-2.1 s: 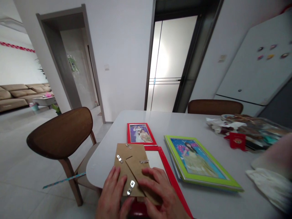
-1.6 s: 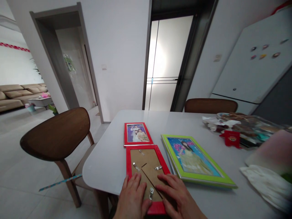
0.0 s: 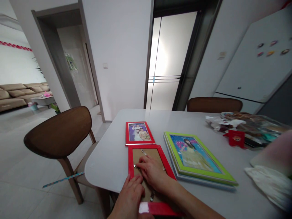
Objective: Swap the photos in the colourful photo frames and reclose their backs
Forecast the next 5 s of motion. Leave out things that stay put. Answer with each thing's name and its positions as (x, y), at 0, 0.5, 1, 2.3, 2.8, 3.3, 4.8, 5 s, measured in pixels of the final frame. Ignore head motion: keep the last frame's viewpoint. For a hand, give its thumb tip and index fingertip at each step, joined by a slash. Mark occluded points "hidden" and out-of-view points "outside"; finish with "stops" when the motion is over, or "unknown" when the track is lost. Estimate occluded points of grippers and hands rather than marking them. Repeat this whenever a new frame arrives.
red frame with red-dress couple photo: (149, 176) (150, 176) (150, 177) (149, 173) (158, 158) (212, 146) (198, 153) (198, 153)
brown backing board with stand: (149, 174) (150, 174) (149, 174) (149, 171) (152, 151) hidden hidden hidden
red frame for purple wedding photo: (139, 133) (139, 133) (139, 133) (139, 133) (139, 133) (139, 133) (138, 160) (141, 166)
purple wedding photo with cream paper insert: (139, 132) (139, 132) (139, 132) (139, 132) (139, 132) (139, 132) (138, 159) (140, 165)
right hand: (141, 167)/(138, 170) (139, 173)/(135, 168) (142, 160)/(140, 161) (162, 206)/(152, 201) (177, 176)/(165, 170) (236, 149)/(229, 141) (158, 169)/(157, 156) (160, 171)/(158, 157)

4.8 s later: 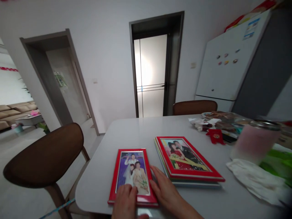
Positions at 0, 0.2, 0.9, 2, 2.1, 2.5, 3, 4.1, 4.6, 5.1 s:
red frame for purple wedding photo: (133, 174) (135, 180) (135, 181) (139, 185) (139, 185) (138, 184) (138, 184) (139, 184) (141, 182) (139, 185)
brown backing board with stand: hidden hidden (134, 180) (138, 183) (138, 183) (137, 183) (137, 183) (123, 181) (103, 189) (99, 189)
purple wedding photo with cream paper insert: (133, 173) (135, 179) hidden hidden hidden hidden hidden (139, 169) (139, 169) (137, 179)
left hand: (140, 206)/(140, 188) (146, 217)/(150, 204) (121, 209)/(116, 190) outside/(133, 215) outside/(133, 215) outside/(133, 214) outside/(134, 215) (112, 182)/(110, 171) (91, 191)/(90, 179) (150, 206)/(145, 178)
right hand: (151, 180)/(150, 167) (152, 182)/(150, 168) (144, 197)/(135, 185) (150, 175)/(147, 177) (150, 173)/(147, 177) (130, 179)/(129, 181) (131, 167)/(130, 164) (138, 182)/(136, 171) (157, 177)/(152, 162) (146, 172)/(149, 155)

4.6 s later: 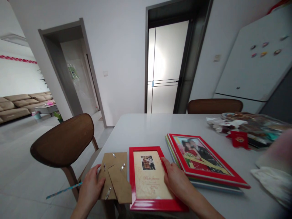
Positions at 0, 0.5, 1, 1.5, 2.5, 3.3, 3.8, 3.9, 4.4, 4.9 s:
purple wedding photo with cream paper insert: (151, 174) (149, 171) (121, 172) (128, 175) (137, 162) (153, 174) (152, 174) (153, 174) (151, 173) (149, 173)
left hand: (103, 176)/(102, 165) (163, 198)/(159, 171) (109, 182)/(102, 170) (111, 188)/(107, 176) (135, 187)/(142, 163) (137, 192)/(136, 174) (143, 198)/(142, 181) (144, 198)/(143, 181) (144, 195)/(143, 176) (137, 196)/(137, 178)
right hand: (168, 172)/(164, 157) (160, 166)/(162, 149) (166, 173)/(159, 163) (166, 175)/(160, 165) (143, 156)/(146, 141) (159, 164)/(151, 154) (158, 161)/(152, 156) (158, 161)/(154, 159) (156, 170)/(154, 160) (153, 183)/(153, 181)

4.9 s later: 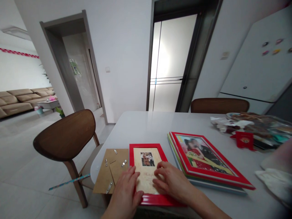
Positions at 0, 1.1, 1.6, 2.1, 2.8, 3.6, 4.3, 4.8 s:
red frame for purple wedding photo: (151, 172) (151, 172) (150, 167) (150, 168) (151, 168) (149, 170) (149, 172) (175, 146)
brown backing board with stand: (113, 170) (151, 169) (149, 168) (149, 169) (149, 169) (150, 169) (149, 171) (161, 145)
left hand: (137, 192)/(138, 175) (146, 195)/(144, 177) (149, 207)/(148, 191) (149, 205)/(146, 192) (146, 205)/(145, 194) (145, 209)/(145, 189) (143, 198)/(141, 188) (168, 172)/(153, 154)
right hand: (155, 179)/(154, 178) (167, 189)/(158, 173) (164, 186)/(156, 177) (157, 199)/(149, 192) (160, 165)/(157, 165) (138, 168)/(135, 169) (148, 145)/(147, 148) (170, 155)/(161, 155)

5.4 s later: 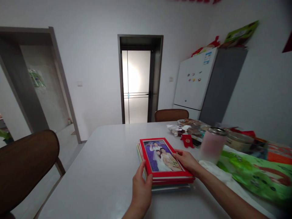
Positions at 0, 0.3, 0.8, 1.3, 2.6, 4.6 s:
red frame with red-dress couple photo: (170, 181) (168, 182) (161, 179) (121, 160) (115, 145) (115, 145)
red frame for purple wedding photo: (162, 157) (160, 158) (156, 156) (120, 144) (114, 143) (114, 143)
purple wedding photo with cream paper insert: (162, 156) (160, 157) (156, 155) (121, 144) hidden (114, 141)
lime green photo frame: (168, 184) (168, 186) (162, 183) (122, 164) (106, 161) (106, 161)
silver-grey photo frame: (170, 188) (171, 188) (165, 188) (122, 166) (102, 166) (102, 166)
left hand: (152, 173)/(148, 160) (153, 185)/(144, 163) (151, 189)/(140, 165) unknown
right hand: (171, 151)/(167, 149) (171, 159)/(167, 156) (171, 163)/(167, 161) (132, 150)/(129, 147) (121, 145)/(126, 120) (139, 159)/(137, 150)

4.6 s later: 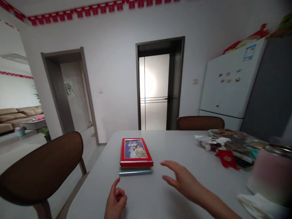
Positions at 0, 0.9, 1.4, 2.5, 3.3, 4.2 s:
red frame for purple wedding photo: (135, 150) (143, 190) outside (148, 216) outside (156, 218)
brown backing board with stand: hidden hidden (149, 218) (148, 216) (148, 218) (136, 210)

